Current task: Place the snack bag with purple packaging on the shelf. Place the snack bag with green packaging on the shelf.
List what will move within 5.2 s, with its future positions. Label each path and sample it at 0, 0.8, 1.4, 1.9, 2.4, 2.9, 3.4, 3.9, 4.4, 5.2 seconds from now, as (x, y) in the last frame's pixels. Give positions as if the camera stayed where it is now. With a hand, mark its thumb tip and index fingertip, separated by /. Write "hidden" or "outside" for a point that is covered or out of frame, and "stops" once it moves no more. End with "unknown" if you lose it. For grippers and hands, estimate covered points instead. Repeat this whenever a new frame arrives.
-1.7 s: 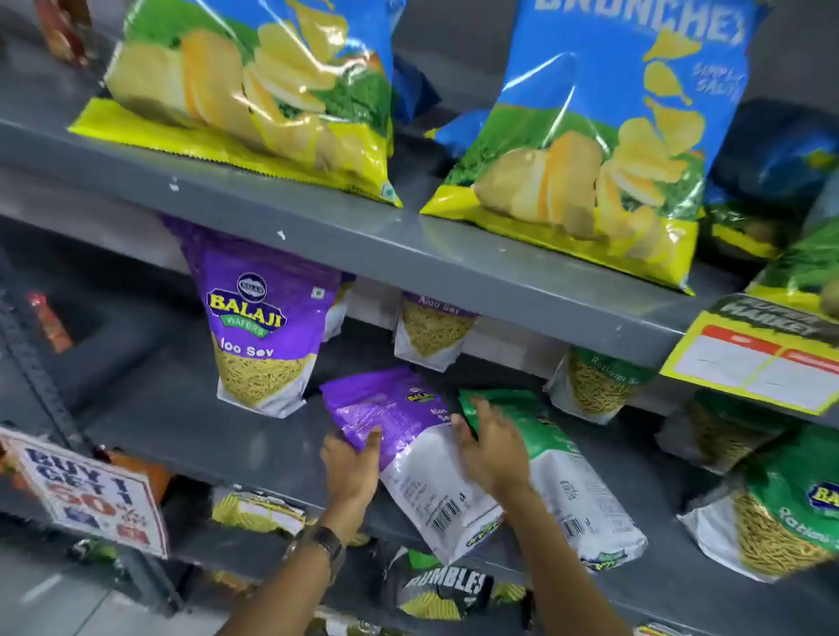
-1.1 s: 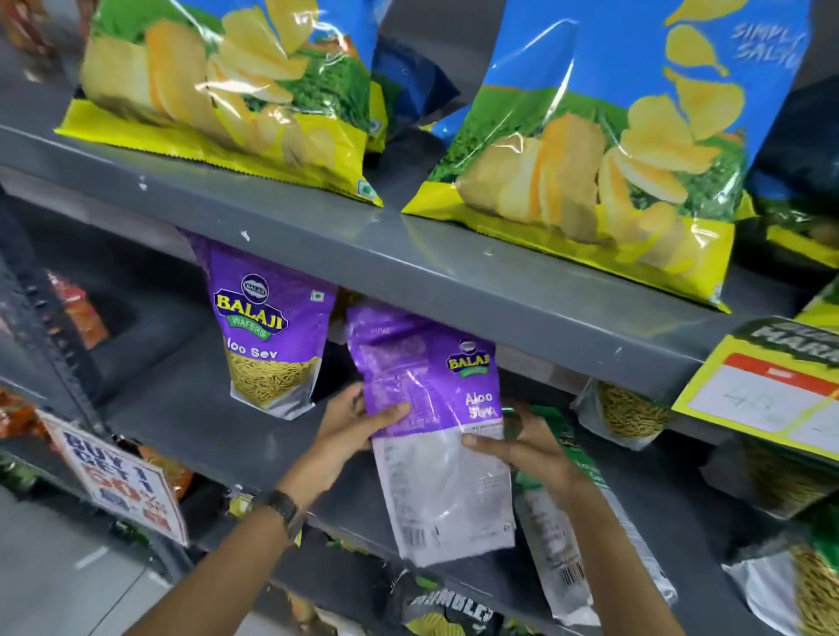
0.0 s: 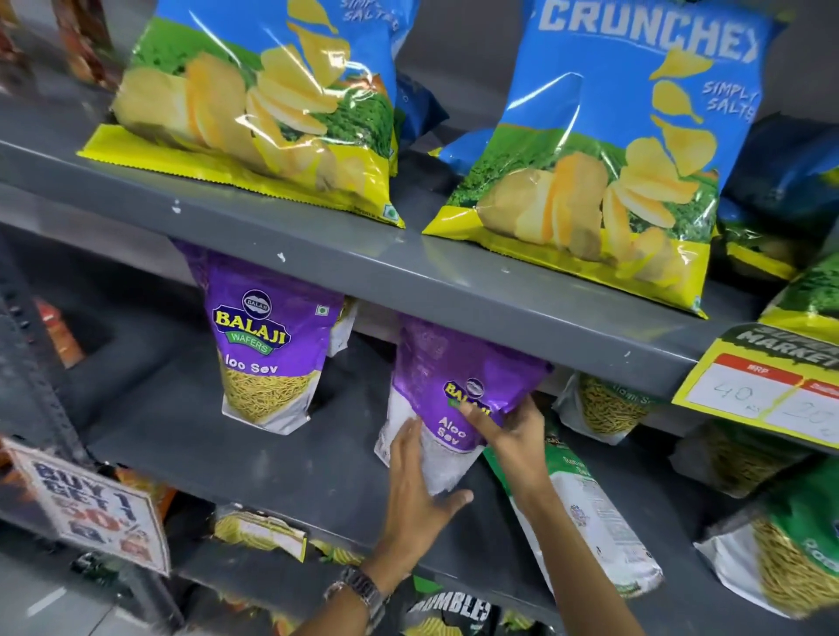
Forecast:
purple Balaji Aloo Sev bag: (452, 400) (432, 396) (430, 397) (423, 399) stops
green Balaji Ratlami Sev bag: (583, 511) (583, 511) (583, 511) (566, 506) (658, 488) (698, 493) (726, 493) (687, 490) (681, 481) (674, 479)
green Balaji Ratlami Sev bag: (784, 542) (784, 542) (784, 542) (784, 542) (784, 542) (784, 542) (784, 542) (784, 542) (784, 542) outside
left hand: (477, 493)/(421, 417) (391, 417)/(366, 373) (401, 441)/(359, 400) (549, 495)/(536, 496) (611, 487)/(578, 445) (667, 544)/(618, 490) (752, 576)/(616, 462) (668, 522)/(620, 456) (662, 508)/(605, 448) (804, 541)/(743, 492)
right hand: (459, 410)/(480, 386) (440, 411)/(481, 384) (461, 423)/(500, 404) (583, 505)/(583, 503) (637, 518)/(668, 479) (732, 454)/(726, 429) (790, 521)/(731, 465) (712, 481)/(757, 447) (696, 484)/(712, 455) outside

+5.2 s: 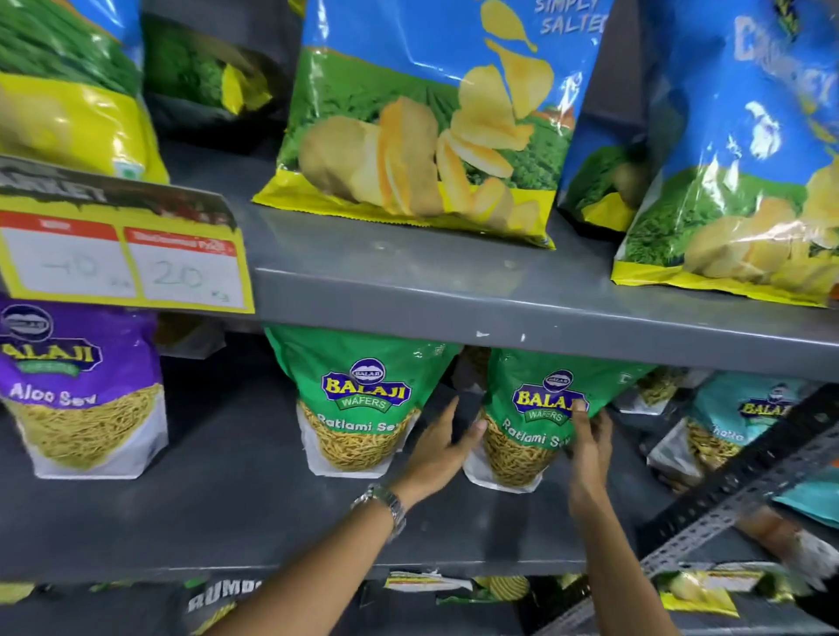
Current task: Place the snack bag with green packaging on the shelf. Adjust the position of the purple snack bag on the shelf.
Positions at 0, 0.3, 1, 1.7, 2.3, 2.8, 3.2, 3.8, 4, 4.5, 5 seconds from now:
purple Balaji Aloo Sev bag: (72, 391) (72, 391) (72, 391) (72, 391) (72, 391) (72, 391) (81, 370) (45, 404) (21, 422) outside outside
green Balaji Ratlami Sev bag: (357, 397) (357, 397) (357, 397) (368, 396) (381, 445) (390, 447) (373, 462) stops
green Balaji Ratlami Sev bag: (540, 416) (548, 418) (582, 457) (586, 469) (586, 469) (586, 469) (586, 469) (586, 469) (586, 469) (586, 469) hidden
left hand: (488, 423)/(462, 392) (506, 441)/(491, 408) (499, 505)/(492, 462) (316, 411)/(334, 406) (304, 480)/(310, 462) (290, 483)/(287, 449) outside outside outside outside outside
right hand: (577, 404)/(591, 395) (587, 420)/(597, 407) (624, 467)/(646, 461) (404, 412)/(395, 411) (419, 477)/(426, 454) (420, 497)/(457, 472) (140, 419)/(183, 391) (95, 436)/(77, 436) (82, 452)/(63, 467) outside outside

